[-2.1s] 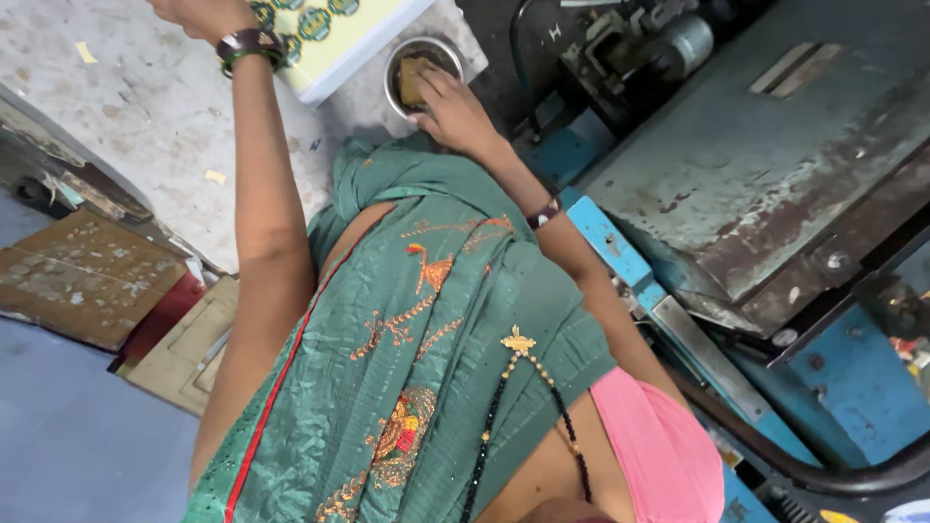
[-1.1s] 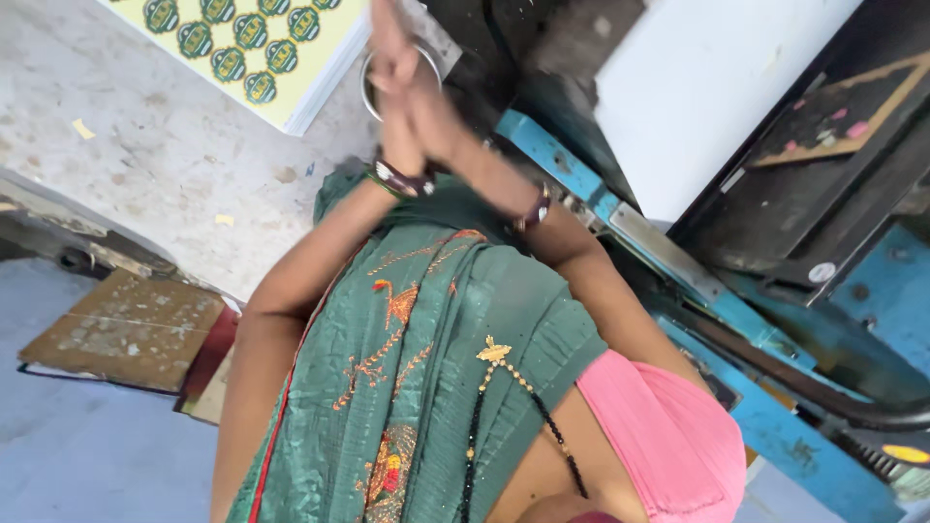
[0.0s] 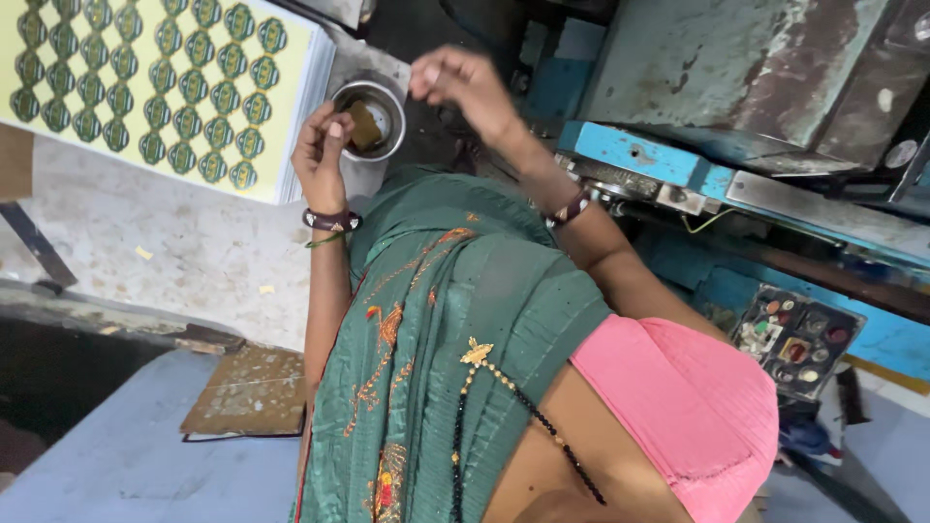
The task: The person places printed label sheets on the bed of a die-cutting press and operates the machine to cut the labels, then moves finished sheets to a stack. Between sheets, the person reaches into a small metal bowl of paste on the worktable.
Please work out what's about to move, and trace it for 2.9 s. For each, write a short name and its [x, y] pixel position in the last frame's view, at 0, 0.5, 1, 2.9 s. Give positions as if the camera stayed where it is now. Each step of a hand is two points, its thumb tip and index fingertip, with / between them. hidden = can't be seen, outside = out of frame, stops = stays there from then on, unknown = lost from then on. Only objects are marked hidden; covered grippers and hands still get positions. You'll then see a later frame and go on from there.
left hand: [335, 126]/[329, 106] [392, 110]/[384, 89] [455, 42]/[441, 21] [383, 60]/[371, 39]

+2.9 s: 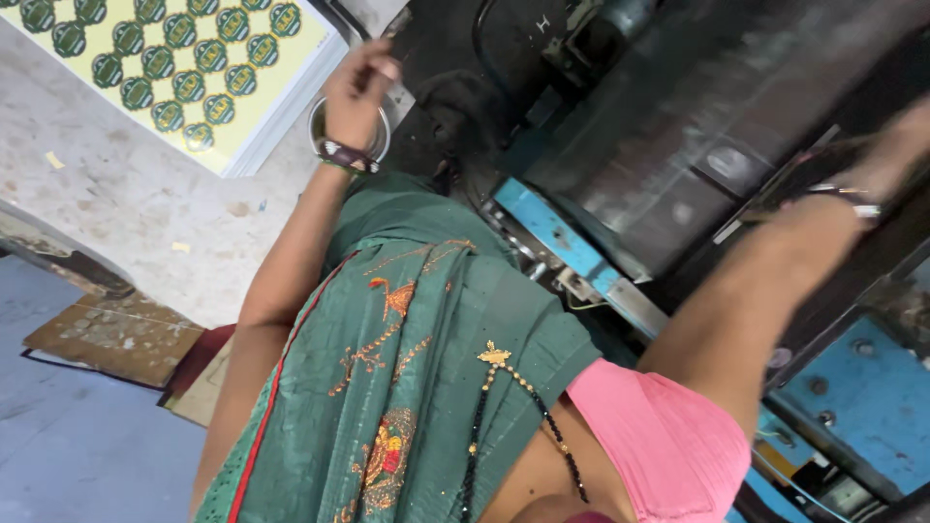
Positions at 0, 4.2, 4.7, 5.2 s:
left hand: [391, 72]/[387, 47] [408, 96]/[408, 65] unknown

